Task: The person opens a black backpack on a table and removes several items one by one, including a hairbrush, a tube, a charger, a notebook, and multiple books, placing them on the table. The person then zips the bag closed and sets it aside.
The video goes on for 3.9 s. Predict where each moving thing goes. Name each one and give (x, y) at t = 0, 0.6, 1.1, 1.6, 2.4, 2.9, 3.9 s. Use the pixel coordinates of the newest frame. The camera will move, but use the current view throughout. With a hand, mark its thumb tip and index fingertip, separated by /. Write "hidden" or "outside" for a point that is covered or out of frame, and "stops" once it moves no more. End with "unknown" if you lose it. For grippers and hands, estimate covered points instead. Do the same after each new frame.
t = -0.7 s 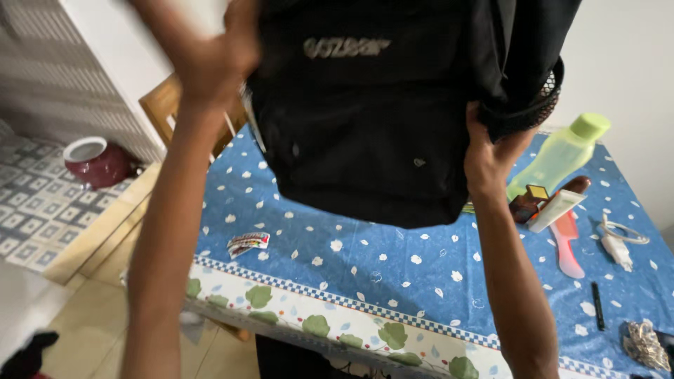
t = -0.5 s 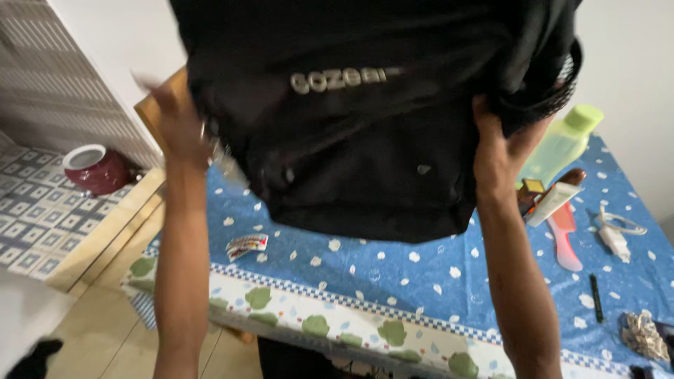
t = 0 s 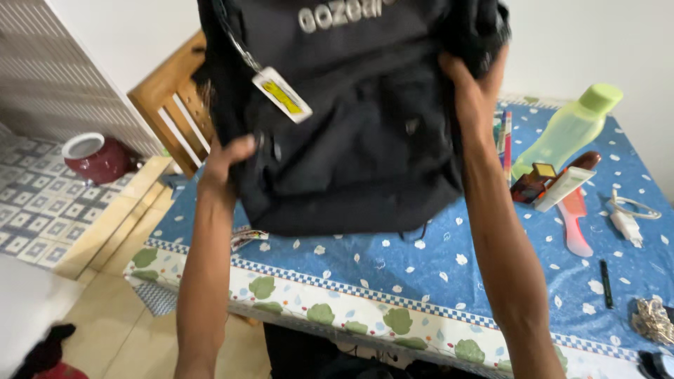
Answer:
black backpack: (342, 105) (324, 137) (330, 143) (368, 162) stops
left hand: (249, 147)/(253, 115) (264, 136)/(275, 138) (270, 149)/(252, 137) (410, 286)/(423, 267) (423, 275)/(435, 252) stops
right hand: (448, 61)/(485, 23) (363, 95)/(369, 89) (394, 129)/(397, 114) (483, 283)/(473, 269) (480, 288)/(470, 256) stops

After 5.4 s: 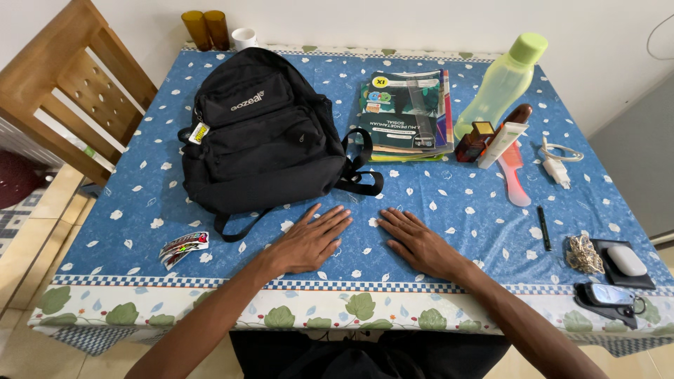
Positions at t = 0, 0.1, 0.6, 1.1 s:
right hand: (389, 246)/(380, 219) (389, 246)/(380, 219) (389, 246)/(379, 219) (428, 250)/(409, 238)

